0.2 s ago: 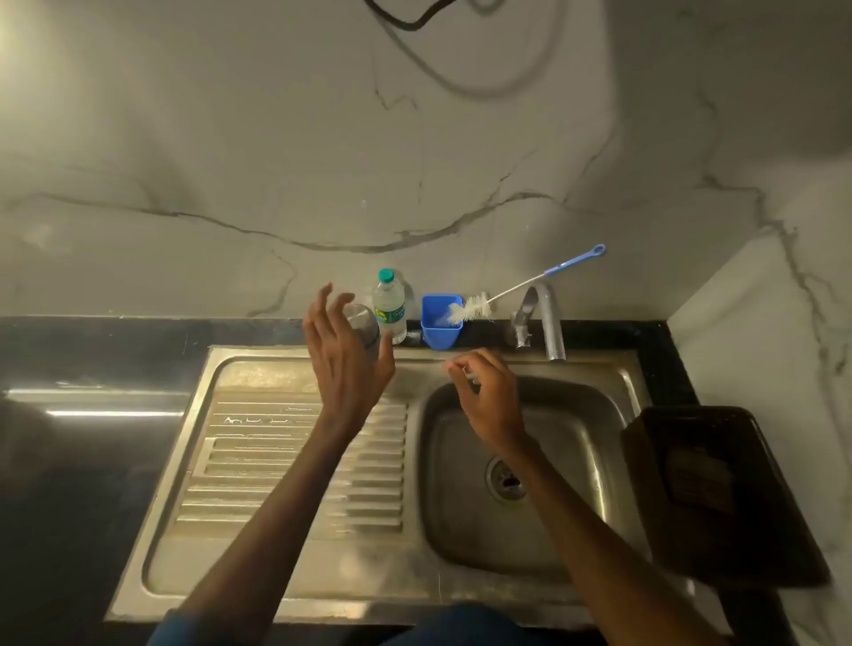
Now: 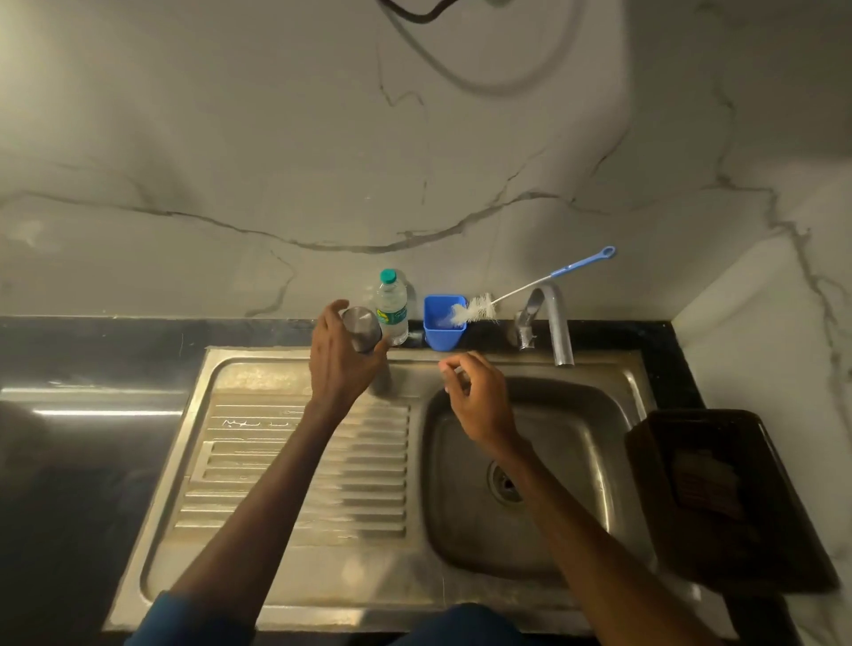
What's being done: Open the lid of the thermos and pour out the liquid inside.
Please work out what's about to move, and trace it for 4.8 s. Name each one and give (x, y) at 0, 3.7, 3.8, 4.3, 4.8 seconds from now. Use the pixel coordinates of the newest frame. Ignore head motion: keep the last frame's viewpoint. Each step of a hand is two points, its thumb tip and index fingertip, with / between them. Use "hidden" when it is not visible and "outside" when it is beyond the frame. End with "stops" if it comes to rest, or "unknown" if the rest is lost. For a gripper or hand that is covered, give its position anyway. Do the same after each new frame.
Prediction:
stainless steel thermos body: (369, 357) (565, 482) (565, 477) (555, 464) (540, 469)
steel thermos cup lid: (359, 326) (592, 418) (595, 412) (544, 377) (475, 401)
black thermos stopper: hidden hidden hidden (566, 394) (543, 400)
left hand: (390, 343)/(348, 310) (610, 447)/(592, 385) (596, 441)/(575, 376) (555, 404)/(524, 351) (491, 413)/(474, 386)
right hand: (444, 366)/(444, 367) (529, 464)/(563, 432) (538, 458)/(563, 425) (528, 459)/(553, 428) (512, 468)/(534, 430)

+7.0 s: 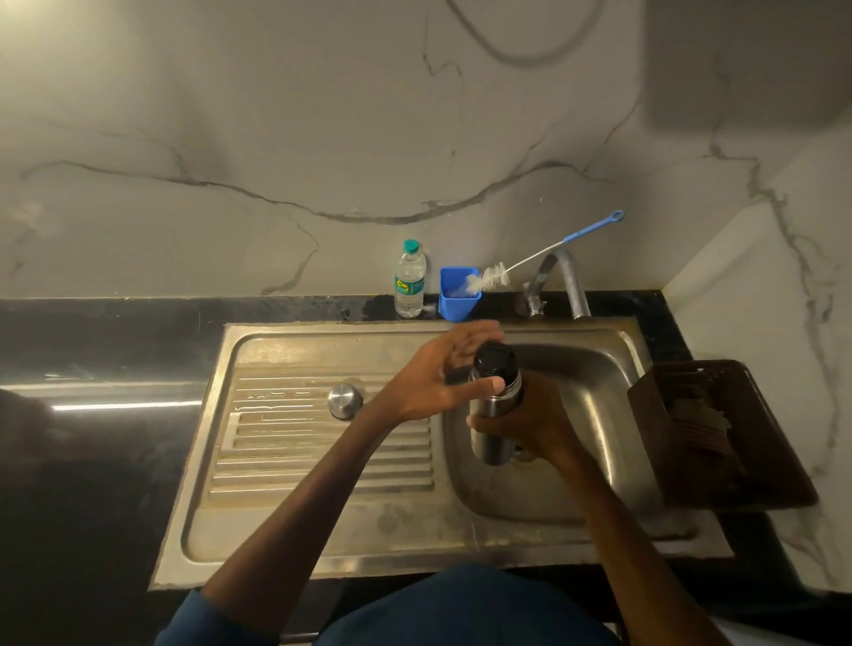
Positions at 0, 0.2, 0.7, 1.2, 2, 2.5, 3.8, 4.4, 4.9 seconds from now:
stainless steel thermos body: (493, 421) (513, 416) (552, 417) (549, 423) (554, 418) (545, 423) stops
black thermos stopper: (494, 361) (528, 360) (581, 352) (584, 346) (588, 352) (581, 352) (579, 351) (587, 351) (587, 352)
left hand: (498, 380)/(497, 331) (531, 379)/(544, 338) (599, 371)/(587, 329) (623, 351)/(592, 314) (591, 376)/(600, 321) (618, 370)/(568, 316) (602, 367)/(582, 312) (587, 371)/(595, 323) (609, 370)/(599, 327)
right hand: (472, 423)/(483, 389) (492, 416)/(501, 377) (534, 403)/(551, 374) (532, 401)/(558, 368) (537, 401)/(553, 370) (533, 404)/(560, 377) (520, 401)/(541, 379) (528, 380)/(547, 373) (546, 363)/(547, 376)

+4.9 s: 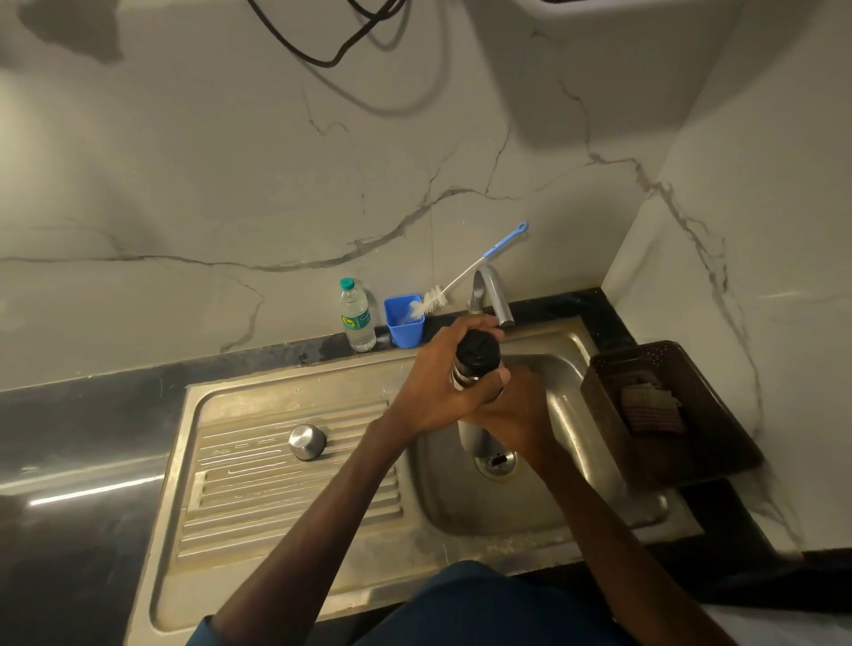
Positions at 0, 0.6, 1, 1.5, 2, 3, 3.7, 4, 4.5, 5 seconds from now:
stainless steel thermos body: (475, 425) (465, 411) (420, 416) (410, 420) (418, 421) (480, 383) (537, 436) (540, 448) stops
black thermos stopper: (478, 352) (413, 340) (344, 410) (342, 426) stops
left hand: (507, 366)/(495, 328) (430, 349)/(409, 323) (366, 420)/(344, 406) (349, 439)/(335, 419) (354, 444)/(341, 421) (489, 433)/(480, 388) (457, 440)/(454, 434) (447, 429)/(450, 427) (454, 440)/(451, 427) (454, 436)/(448, 430)
right hand: (461, 371)/(475, 383) (442, 424)/(456, 389) (397, 434)/(411, 402) (386, 436)/(403, 404) (394, 437)/(413, 407) (448, 397)/(468, 358) (505, 442)/(519, 403) (506, 449)/(519, 415) stops

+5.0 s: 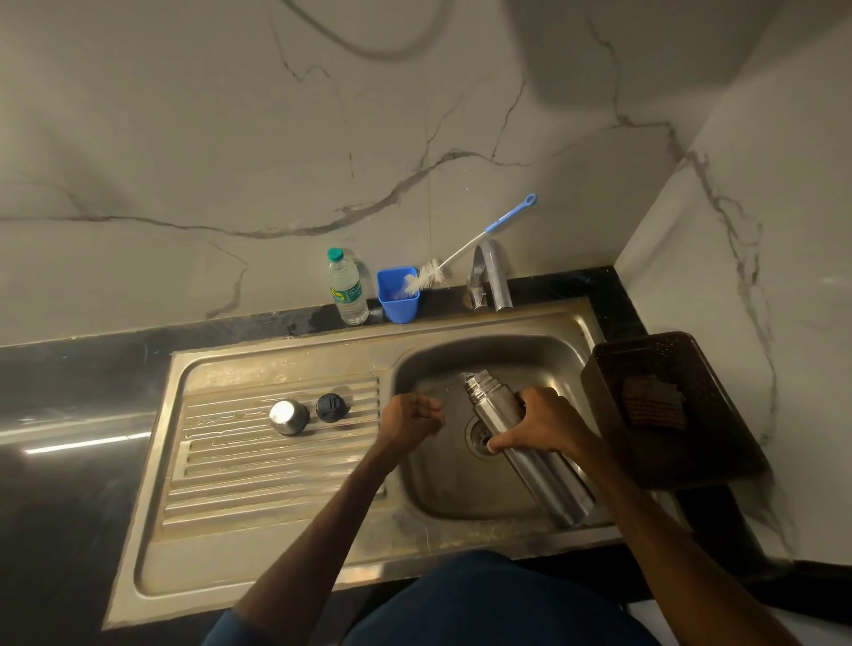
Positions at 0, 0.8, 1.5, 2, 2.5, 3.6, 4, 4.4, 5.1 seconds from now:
stainless steel thermos body: (528, 449) (528, 450) (529, 450) (528, 451) (527, 451) (524, 449) (515, 443) (505, 437) (502, 435)
left hand: (442, 423)/(436, 416) (447, 410)/(441, 415) (445, 409)/(443, 413) (444, 406)/(442, 412) (444, 407)/(442, 413) (450, 403)/(449, 408) (453, 404)/(455, 407) (447, 395)/(451, 402) (446, 392)/(453, 402)
right hand: (490, 446)/(510, 411) (489, 446)/(510, 413) (487, 444)/(509, 414) (484, 442)/(510, 413) (482, 443)/(510, 414) (472, 421)/(507, 408) (464, 399)/(490, 413) (469, 386)/(475, 407) (463, 383)/(469, 409)

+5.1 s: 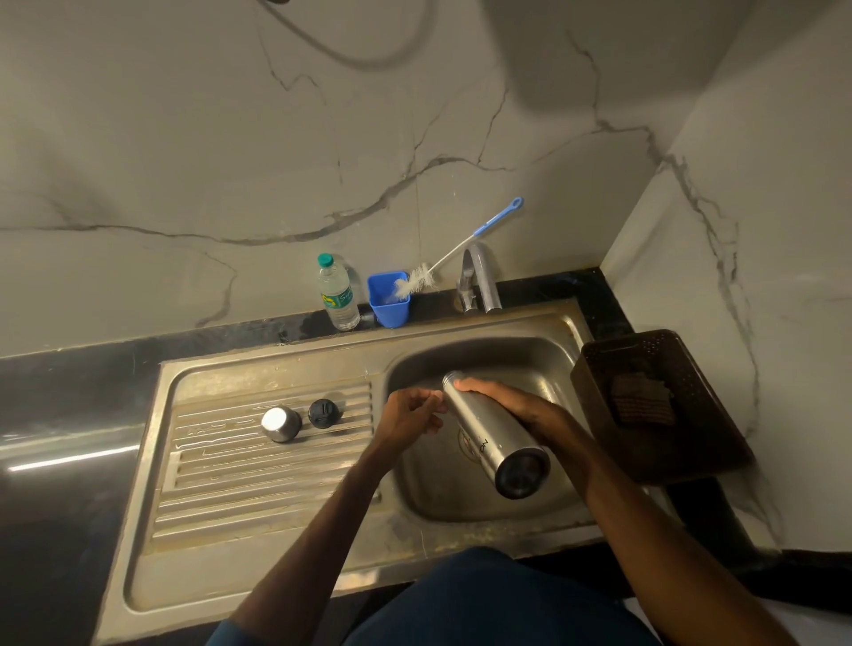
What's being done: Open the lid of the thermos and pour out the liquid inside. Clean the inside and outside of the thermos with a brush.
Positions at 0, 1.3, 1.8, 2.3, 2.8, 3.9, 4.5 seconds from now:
stainless steel thermos body: (494, 434) (491, 397) (423, 320) (374, 307) (332, 294) (319, 311) (325, 325)
bottle brush with blue handle: (457, 248) (457, 248) (457, 248) (457, 248) (457, 248) (483, 223) (597, 243)
left hand: (438, 394)/(445, 403) (460, 335)/(462, 335) (416, 341)/(424, 349) (376, 301)/(365, 305) (332, 286)/(316, 293) (313, 307)/(312, 309) (324, 316)/(314, 320)
right hand: (454, 383)/(461, 410) (472, 400)/(486, 377) (402, 290)/(425, 271) (411, 311)/(409, 310) (427, 269)/(440, 276) (451, 227)/(450, 228) (564, 252)/(549, 255)

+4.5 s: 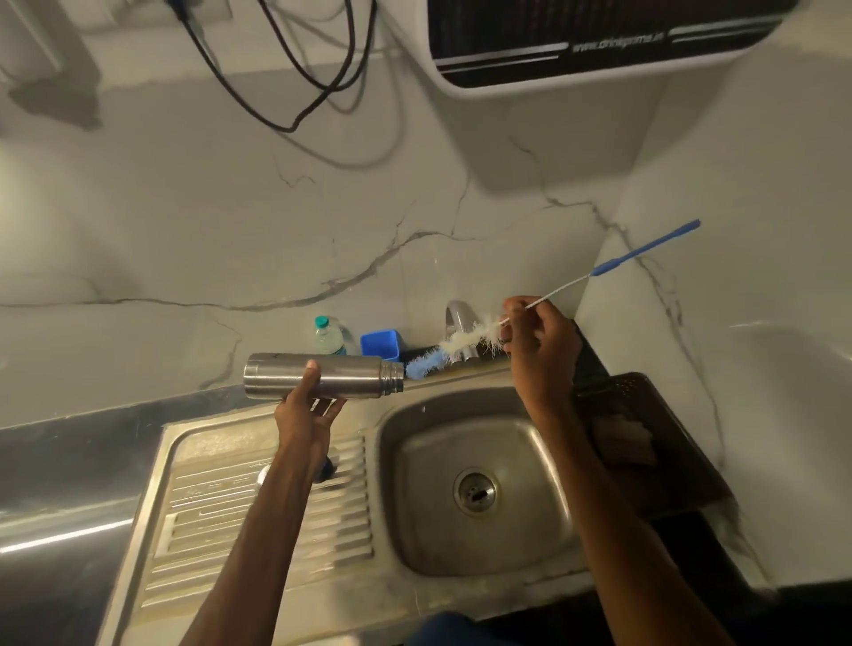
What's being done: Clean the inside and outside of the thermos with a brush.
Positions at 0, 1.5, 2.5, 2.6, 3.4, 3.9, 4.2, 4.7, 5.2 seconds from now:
stainless steel thermos body: (321, 377) (378, 348) (367, 343) (371, 345) (386, 352) (393, 354) (403, 355) (401, 353) (392, 350)
bottle brush with blue handle: (549, 296) (496, 374) (490, 376) (490, 376) (489, 382) (492, 381) (492, 379) (493, 385) (502, 388)
left hand: (320, 369)/(311, 373) (366, 335)/(369, 342) (351, 331)/(359, 338) (355, 333)/(363, 339) (373, 341)/(375, 349) (380, 342)/(386, 350) (391, 334)/(392, 348) (391, 335)/(391, 349) (381, 333)/(383, 344)
right hand: (520, 304)/(510, 307) (501, 374)/(511, 378) (521, 375)/(540, 406) (518, 377)/(535, 407) (514, 382)/(526, 400) (514, 382)/(531, 407) (519, 385)/(525, 387) (522, 394)/(529, 391) (535, 391)/(546, 411)

